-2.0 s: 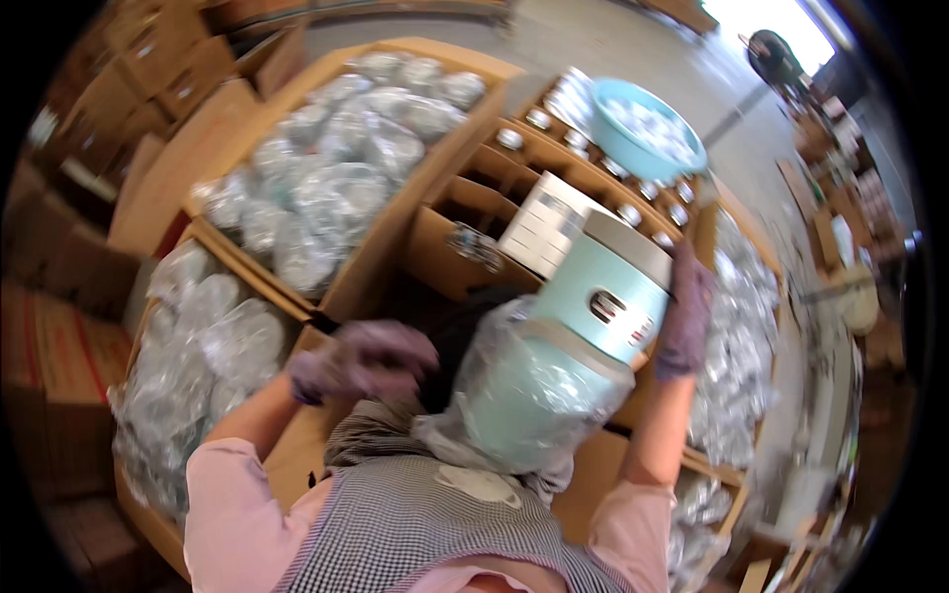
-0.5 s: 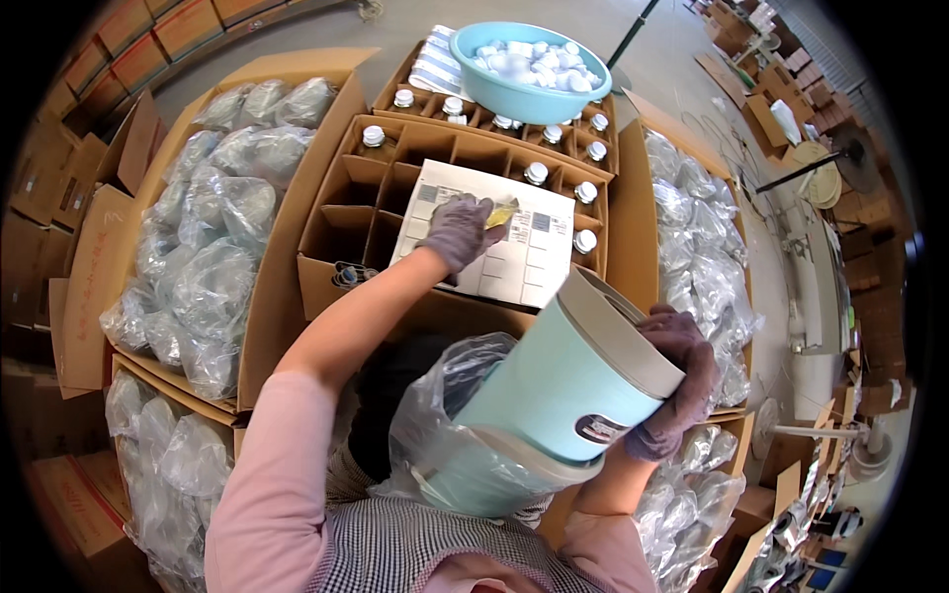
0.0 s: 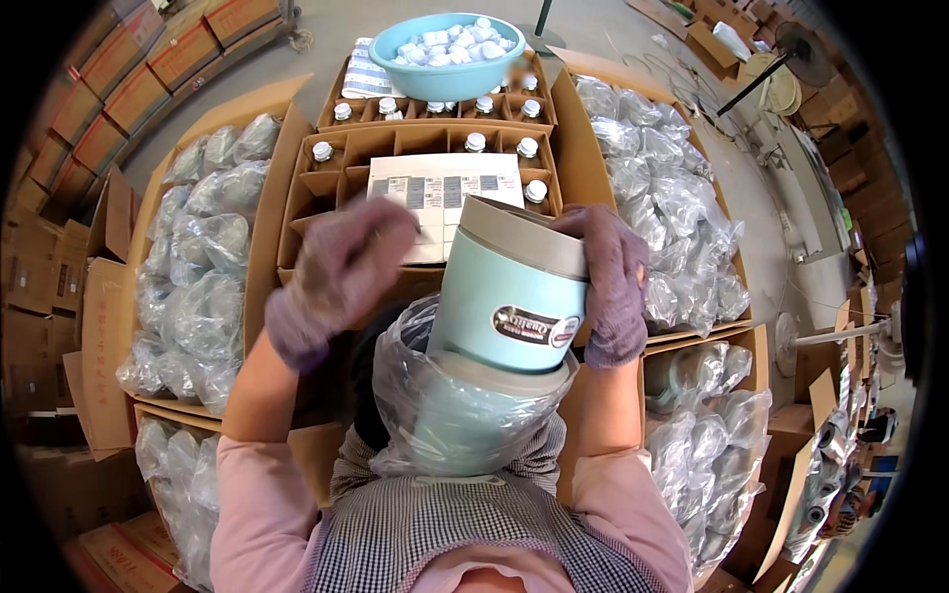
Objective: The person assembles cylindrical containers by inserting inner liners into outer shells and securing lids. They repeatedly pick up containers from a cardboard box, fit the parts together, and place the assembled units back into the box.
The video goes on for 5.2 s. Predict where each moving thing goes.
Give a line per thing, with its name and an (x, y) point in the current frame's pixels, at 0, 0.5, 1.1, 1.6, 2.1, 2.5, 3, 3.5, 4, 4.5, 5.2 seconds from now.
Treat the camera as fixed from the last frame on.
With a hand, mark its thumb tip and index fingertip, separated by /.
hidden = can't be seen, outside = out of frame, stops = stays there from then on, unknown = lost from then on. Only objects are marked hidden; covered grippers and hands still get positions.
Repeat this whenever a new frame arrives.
mint green thermos shell: (497, 334) (489, 342) (501, 342) (499, 343) (510, 338) (484, 340) (486, 353) (483, 351) (474, 353) (467, 350) (477, 346)
gray round screw-on base: (526, 234) (518, 242) (532, 233) (537, 247) (578, 243) (516, 225) (507, 234) (509, 240) (498, 242) (488, 238) (495, 234)
clear plastic bag: (460, 400) (460, 414) (468, 395) (468, 394) (464, 429) (464, 414) (463, 417) (456, 419) (445, 423) (443, 420) (458, 420)
small yellow utility knife: (449, 227) (430, 321) (343, 299) (305, 289) (403, 397) (400, 367) hidden hidden hidden hidden hidden
blue and white barcode sticker: hidden hidden hidden hidden (507, 284) (508, 289) (506, 307) (520, 326) (506, 336) (486, 342) (406, 434)
left hand: (419, 243)/(417, 222) (468, 319)/(455, 305) (330, 275)/(315, 285) (336, 282)/(320, 282) (436, 406)/(440, 363) (418, 365)/(425, 335) (468, 302)/(467, 285) (504, 335)/(464, 341) (485, 336)/(446, 355) (467, 338)/(448, 339) (389, 424)/(352, 405)
right hand: (588, 224)/(563, 230) (570, 234)/(563, 224) (602, 219)/(565, 231) (615, 241)/(575, 241) (616, 210)/(581, 220) (570, 224)/(546, 217) (568, 233)/(546, 229) (573, 245)/(549, 239) (561, 250)/(539, 244) (544, 243)/(525, 238) (543, 234)/(517, 231)

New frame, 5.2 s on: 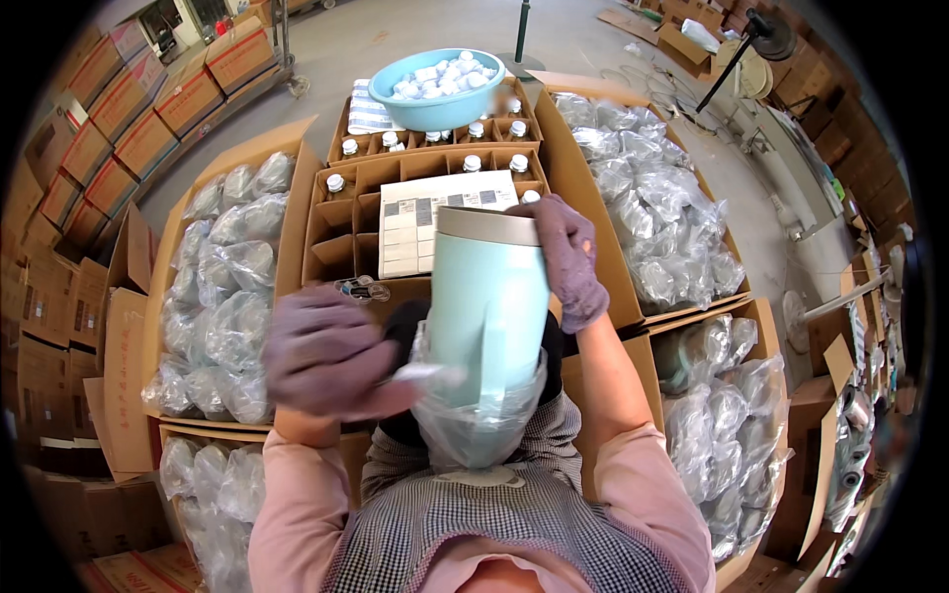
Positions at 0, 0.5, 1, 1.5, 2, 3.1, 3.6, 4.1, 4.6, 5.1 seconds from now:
mint green thermos shell: (486, 334) (498, 333) (504, 331) (528, 329) (511, 305) stops
gray round screw-on base: (488, 224) (497, 225) (506, 225) (539, 221) (501, 189) stops
clear plastic bag: (477, 415) (481, 406) (484, 407) (484, 407) (444, 398) stops
left hand: (414, 367)/(381, 353) (362, 289)/(345, 299) (376, 257)/(366, 261) (408, 222)/(400, 220) (416, 220)/(410, 216) (408, 213)/(403, 211) (410, 224)/(407, 223) (414, 227)/(414, 225) (411, 212)/(411, 206) (431, 229)/(429, 223)
right hand: (527, 214)/(506, 218) (548, 208)/(524, 219) (565, 205)/(534, 217) (607, 217)/(572, 221) (459, 227)/(459, 194) (443, 246)/(445, 205) (440, 246)/(443, 203) (437, 237)/(432, 212) (431, 231)/(429, 222) (442, 226)/(439, 203)

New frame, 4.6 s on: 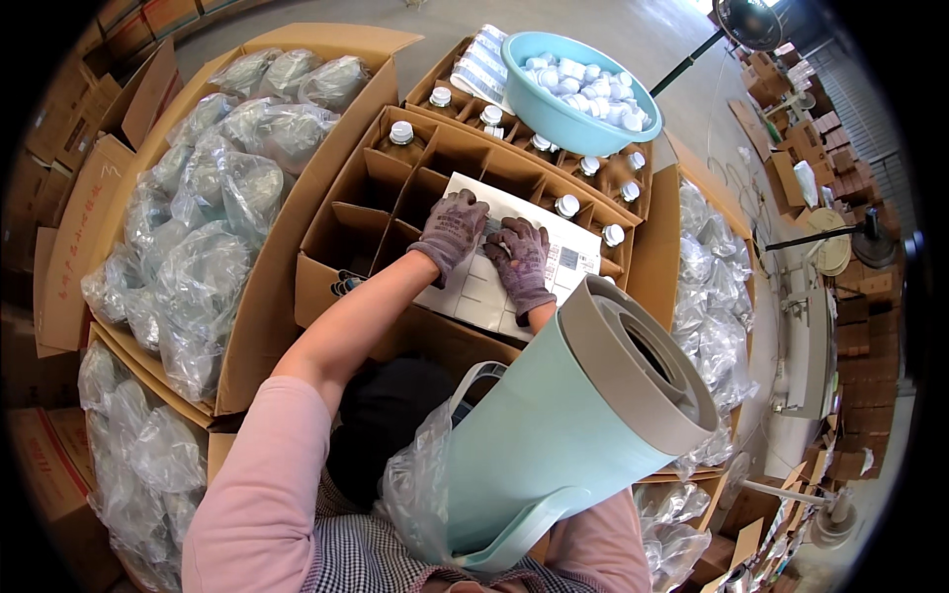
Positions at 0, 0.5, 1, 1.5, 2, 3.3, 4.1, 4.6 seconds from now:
mint green thermos shell: (546, 442) (546, 442) (546, 442) (503, 440) (496, 438) (489, 436) (489, 451) (482, 499)
gray round screw-on base: (641, 360) (641, 360) (641, 360) (606, 351) (608, 360) (582, 357) (605, 526) (582, 491)
clear plastic bag: (418, 486) (418, 486) (418, 486) (441, 519) (435, 522) (444, 551) (412, 515) (411, 534)
white and gray barcode label: (492, 228) (500, 232) (504, 197) (615, 533) (603, 520) (593, 523) hidden hidden
left hand: (477, 220)/(481, 213) (487, 250)/(488, 242) (461, 208)/(455, 203) (533, 421)/(530, 403) (539, 420)/(534, 402) (526, 384)/(536, 314) (444, 415)/(467, 383) (555, 552)/(595, 473)
right hand: (486, 251)/(489, 239) (500, 254)/(512, 228) (598, 263)/(582, 230) (666, 391)/(637, 354) (597, 448)/(633, 357) (578, 434)/(621, 369) (599, 579)/(611, 563) (621, 529)/(603, 511)

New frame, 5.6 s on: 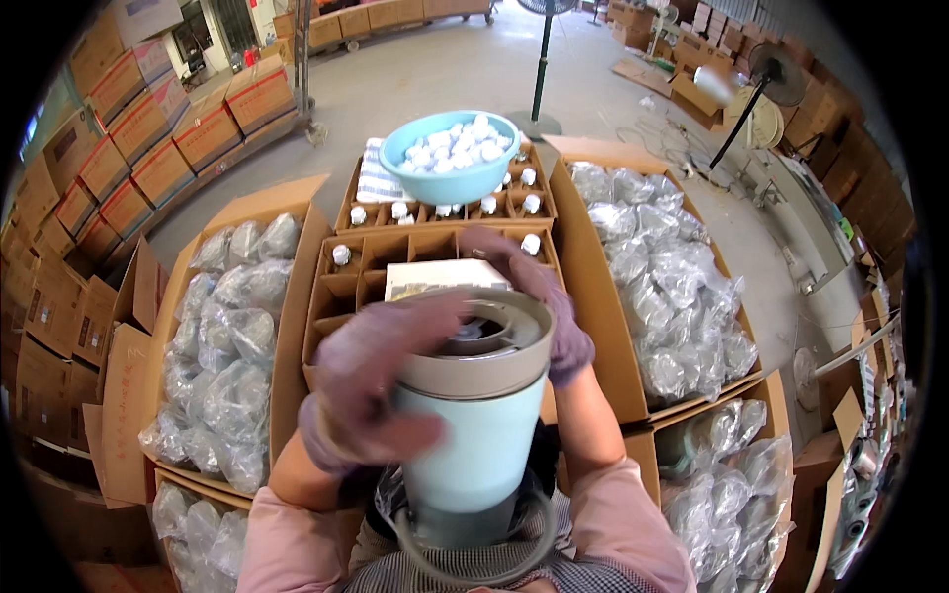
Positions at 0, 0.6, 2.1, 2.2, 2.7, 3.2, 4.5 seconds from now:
mint green thermos shell: (467, 452) (470, 444) (444, 420) (444, 420) (463, 415) (399, 440) (444, 403)
gray round screw-on base: (474, 338) (498, 312) (467, 259) (467, 262) (372, 212) (327, 316) hidden
silver glass thermos liner: (341, 259) (341, 259) (341, 259) (341, 259) (341, 259) (341, 259) (438, 248)
left hand: (441, 396)/(446, 305) (483, 394)/(479, 314) (467, 294)/(462, 253) (472, 299)/(466, 258) (358, 266)/(386, 250) (261, 367)/(287, 322) (368, 278)/(417, 273)
right hand: (551, 251)/(475, 237) (534, 203)/(464, 263) (470, 258)/(471, 234) (474, 263)/(471, 243) (491, 261)/(461, 240) (375, 244)/(378, 224) (468, 206)/(468, 162)

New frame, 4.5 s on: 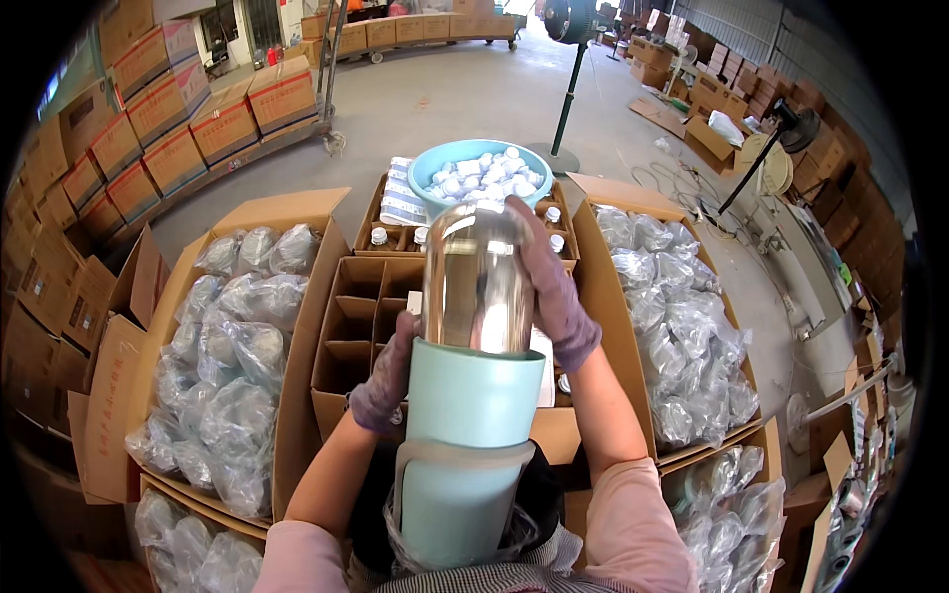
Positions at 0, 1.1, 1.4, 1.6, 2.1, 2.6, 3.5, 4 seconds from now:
mint green thermos shell: (467, 445) (501, 520) (493, 512) (490, 510) (504, 536) (487, 518) stops
gray round screw-on base: hidden (473, 384) (470, 381) (466, 374) (473, 392) (442, 352) (418, 316) (440, 327)
silver glass thermos liner: (479, 289) (512, 463) (507, 461) (508, 460) (509, 464) (511, 469) (496, 468) (496, 442)
left hand: (400, 313)/(447, 309) (460, 441)/(474, 396) (459, 436)/(473, 399) (477, 441)/(477, 399) (470, 439)/(482, 413) (419, 374)/(421, 335) (421, 377)/(388, 319) (407, 356)/(395, 307)
right hand: (521, 251)/(516, 201) (522, 462)/(488, 468) (501, 455)/(492, 435) (476, 460)/(472, 418) (492, 464)/(497, 440) (496, 430)/(478, 417) (483, 445)/(477, 430) (578, 316)/(546, 340)

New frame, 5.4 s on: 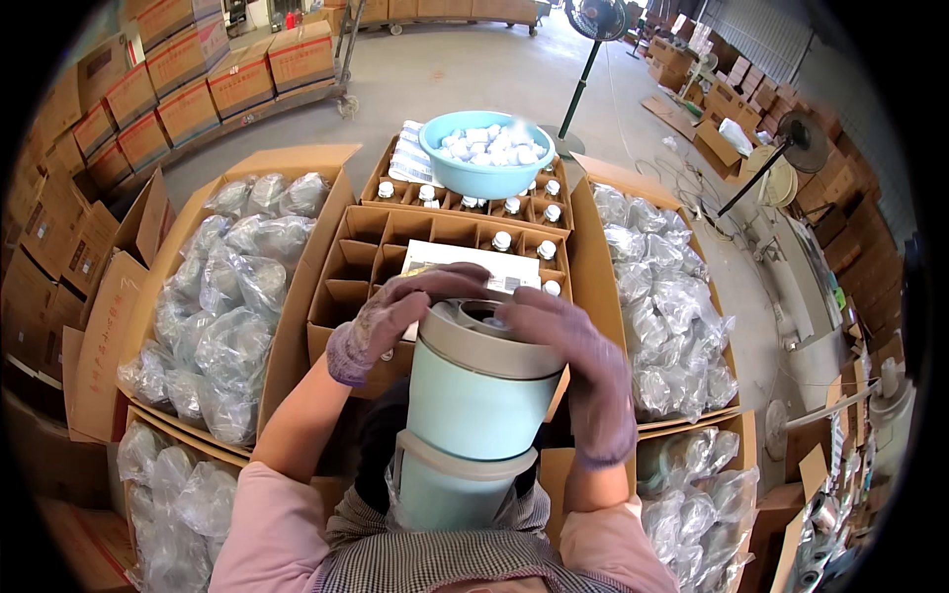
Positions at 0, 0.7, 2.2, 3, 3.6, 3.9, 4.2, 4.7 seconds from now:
mint green thermos shell: (472, 423) (464, 439) (460, 441) (488, 454) (481, 449) (468, 456) (464, 441) (466, 454)
gray round screw-on base: (492, 329) (481, 337) (484, 345) (536, 370) (526, 365) (512, 370) (501, 350) (496, 365)
left hand: (458, 320)/(493, 287) (437, 317)/(452, 335) (412, 311)/(445, 336) (510, 386)/(520, 363) (512, 377)/(514, 358) (497, 386)/(499, 369) (459, 350)/(484, 338) (432, 318)/(456, 351)
right hand: (582, 333)/(534, 298) (536, 352)/(524, 293) (527, 332)/(506, 320) (573, 328)/(516, 344) (554, 354)/(517, 352) (549, 367)/(526, 366) (551, 335)/(516, 330) (536, 361)/(525, 352)

